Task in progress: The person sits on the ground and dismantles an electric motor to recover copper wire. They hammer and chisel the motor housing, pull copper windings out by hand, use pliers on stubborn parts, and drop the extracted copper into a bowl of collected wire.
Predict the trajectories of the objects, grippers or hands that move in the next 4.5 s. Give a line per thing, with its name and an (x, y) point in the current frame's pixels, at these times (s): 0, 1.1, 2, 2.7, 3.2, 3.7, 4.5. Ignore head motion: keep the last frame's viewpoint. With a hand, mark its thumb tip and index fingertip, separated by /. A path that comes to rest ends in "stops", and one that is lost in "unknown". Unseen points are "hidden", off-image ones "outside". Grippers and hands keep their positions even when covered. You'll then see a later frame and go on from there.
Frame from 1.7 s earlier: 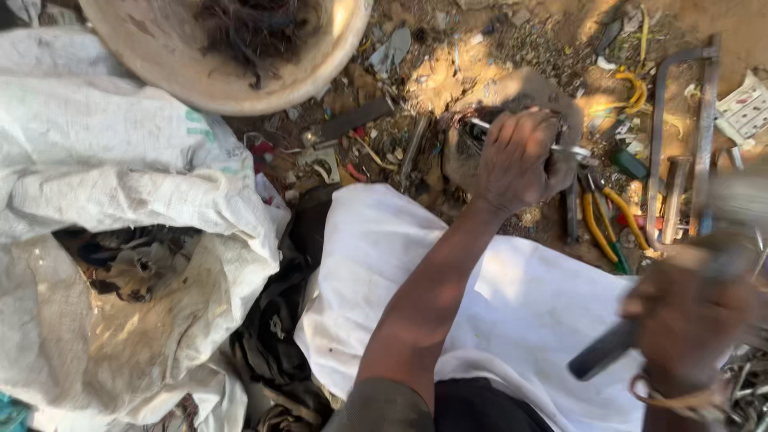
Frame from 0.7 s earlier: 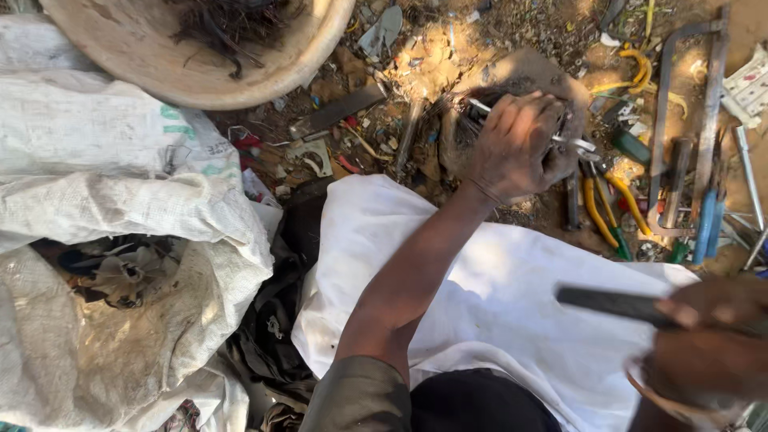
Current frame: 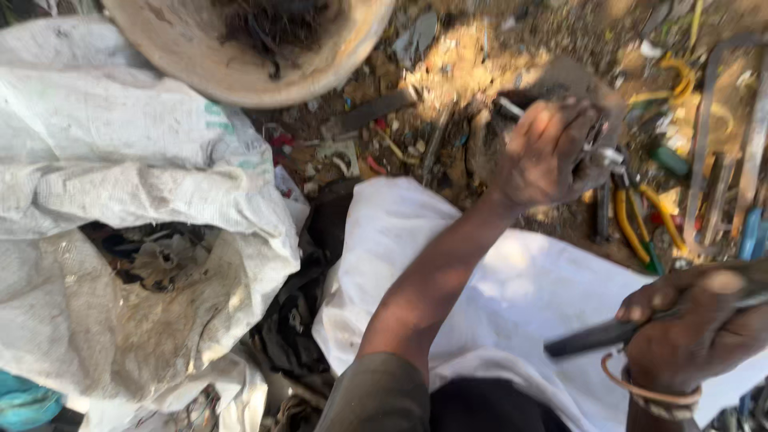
metal-handled hammer: (684, 312) (604, 207) (593, 218) (710, 174) (718, 202) stops
silver open-ended wrench: (559, 132) hidden hidden (416, 51) (403, 71) stops
motor stator with copper windings: (554, 126) (562, 115) (565, 112) (554, 131) (537, 117) (544, 117) (547, 126)
left hand: (612, 168)/(591, 110) (595, 161)/(581, 97) (587, 162)/(574, 100) (423, 55)/(413, 55) (498, 148)/(514, 110) (524, 173)/(514, 155) (528, 193)/(518, 118)
right hand: (691, 261)/(675, 255) (615, 234)/(616, 240) (591, 229)/(600, 225) (693, 177)/(711, 173) (501, 168)/(566, 78) (550, 90)/(550, 104) (549, 96)/(559, 89)

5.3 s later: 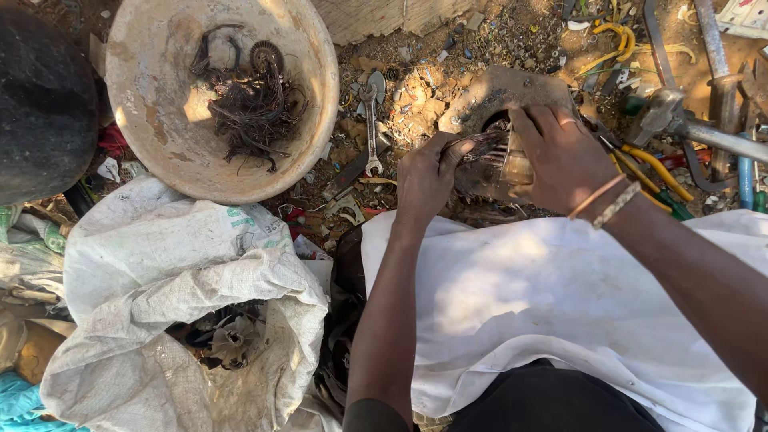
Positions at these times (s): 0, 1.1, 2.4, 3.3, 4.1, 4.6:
motor stator with copper windings: (514, 150) (516, 139) (527, 132) (527, 134) (525, 132) (521, 128)
yellow-handled pliers: (636, 166) (636, 166) (636, 191) (610, 99) (620, 109) (631, 110)
left hand: (464, 141)/(457, 142) (467, 158)/(454, 153) (505, 142)/(492, 125) (513, 135)/(499, 131) (514, 128)/(504, 119) (506, 120)/(504, 113)
right hand: (502, 194)/(516, 104) (623, 171)/(635, 160) (622, 236)/(603, 199) (602, 85)/(638, 43) (650, 114)/(667, 80) (708, 108)/(668, 81)

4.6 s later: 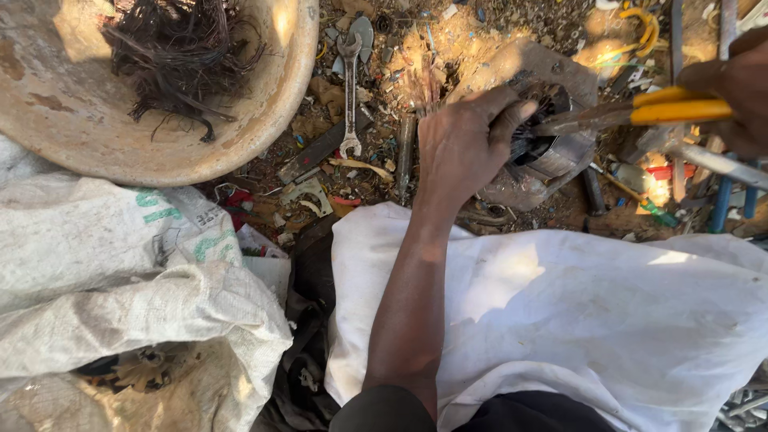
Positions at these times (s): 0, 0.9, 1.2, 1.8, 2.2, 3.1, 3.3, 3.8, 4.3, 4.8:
motor stator with copper windings: (534, 120) (519, 114) (519, 117) (517, 116) (522, 115) (517, 130) (518, 128) (519, 131) (517, 132) (512, 130)
yellow-handled pliers: (636, 110) (665, 202) (674, 228) stops
left hand: (524, 108)/(519, 98) (479, 105)/(446, 106) (480, 152)/(443, 121) (397, 118)/(394, 118) (431, 147)/(410, 134) (436, 130)/(417, 95) (475, 135)/(432, 100) (500, 96)/(501, 86) (492, 115)/(490, 75) (487, 95)/(497, 85)
right hand: (713, 121)/(678, 84) (592, 191)/(614, 173) (568, 173)/(586, 150) (566, 184)/(591, 150) (583, 169)/(611, 152) (449, 181)/(524, 73) (468, 174)/(530, 71) (474, 172)/(531, 75) (477, 171)/(528, 84) (477, 170)/(519, 83)

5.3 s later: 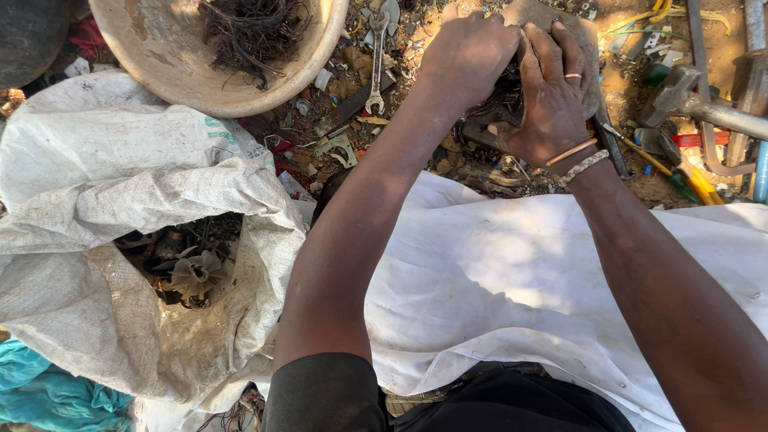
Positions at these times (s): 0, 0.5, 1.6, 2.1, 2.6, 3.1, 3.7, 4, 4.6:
motor stator with copper windings: (522, 82) (524, 84) (536, 76) (538, 75) (535, 74) (528, 71) (544, 74) stops
flat steel chisel bar: (611, 142) (611, 142) (611, 142) (590, 122) (749, 193) (753, 174) (727, 134) (716, 116) (659, 74)
small bundle of copper wire: hidden hidden hidden hidden (460, 59) (459, 75) (489, 74) (470, 87) (345, 90)
left hand: (493, 55)/(498, 47) (489, 58)/(498, 41) (434, 82)/(428, 69) (442, 71)/(439, 95) (447, 50)/(426, 68) (448, 66)/(432, 84) (474, 77)/(466, 80) (446, 87)/(442, 89) (362, 89)/(367, 109)
right hand: (494, 131)/(523, 42) (490, 133)/(524, 37) (499, 130)/(549, 35) (579, 166)/(597, 152) (745, 181)/(725, 177) (694, 169)/(663, 176) (526, 166)/(523, 170) (637, 187)/(626, 180) (589, 156)/(589, 160)

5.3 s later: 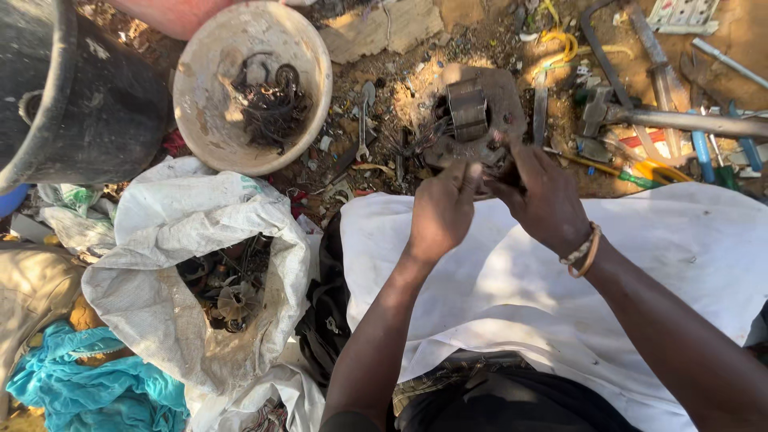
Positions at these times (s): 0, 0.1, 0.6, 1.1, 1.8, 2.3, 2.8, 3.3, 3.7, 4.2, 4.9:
green and yellow screwdriver: (610, 170) (610, 170) (610, 170) (610, 170) (610, 170) (610, 170) (610, 170) (610, 170) (610, 170) (609, 161) (608, 149)
small bundle of copper wire: (480, 180) (495, 180) (510, 179) (515, 171) (335, 161) (264, 96) (264, 96) (264, 96) (264, 96) hidden hidden
left hand: (478, 167)/(474, 179) (479, 189)/(478, 176) (500, 180)/(484, 158) (520, 185)/(513, 157) (351, 145)/(344, 145) (421, 133)/(419, 130) (434, 154)/(427, 139) (423, 132)/(427, 125) (431, 97)/(426, 96) (427, 135)/(414, 123) (429, 120)/(424, 113)
right hand: (487, 187)/(501, 136) (496, 195)/(498, 162) (514, 193)/(520, 193) (538, 183)/(528, 187) (548, 217)/(535, 211) (544, 165)/(546, 162) (491, 148)/(509, 124) (470, 157)/(475, 83) (473, 155)/(475, 82) (523, 117)/(543, 73) (606, 162)/(608, 150)

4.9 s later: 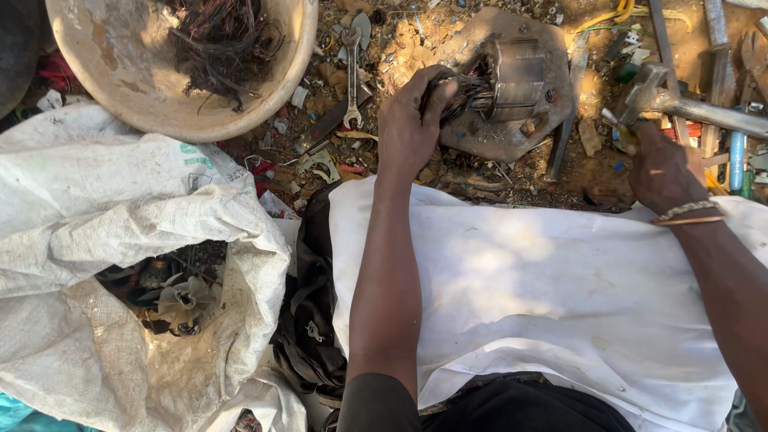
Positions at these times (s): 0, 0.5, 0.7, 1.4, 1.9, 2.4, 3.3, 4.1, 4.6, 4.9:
motor stator with copper windings: (514, 79) (517, 76) (519, 76) (520, 68) (512, 73) (515, 77) (516, 75) (514, 80) (513, 77) (501, 68)
green and yellow screwdriver: (642, 142) (622, 113) (618, 108) (578, 100) (514, 160) (476, 188) (504, 156) (626, 177) (700, 158) (700, 158)
left hand: (451, 85)/(440, 72) (454, 74)/(445, 70) (459, 75)/(448, 71) (459, 82)/(451, 75) (478, 89)/(437, 88) (463, 86)/(436, 81) (456, 112)/(446, 111) (460, 110)/(433, 80) (429, 67)/(428, 97) (435, 69)/(439, 91)
right hand: (624, 150)/(629, 137) (584, 127)/(560, 90) (567, 125)/(557, 97) (552, 117)/(526, 97) (507, 137)/(497, 131) (473, 154)/(463, 140) (504, 122)/(487, 112) (629, 189)/(604, 167) (535, 129)/(565, 78) (456, 91)/(453, 40)

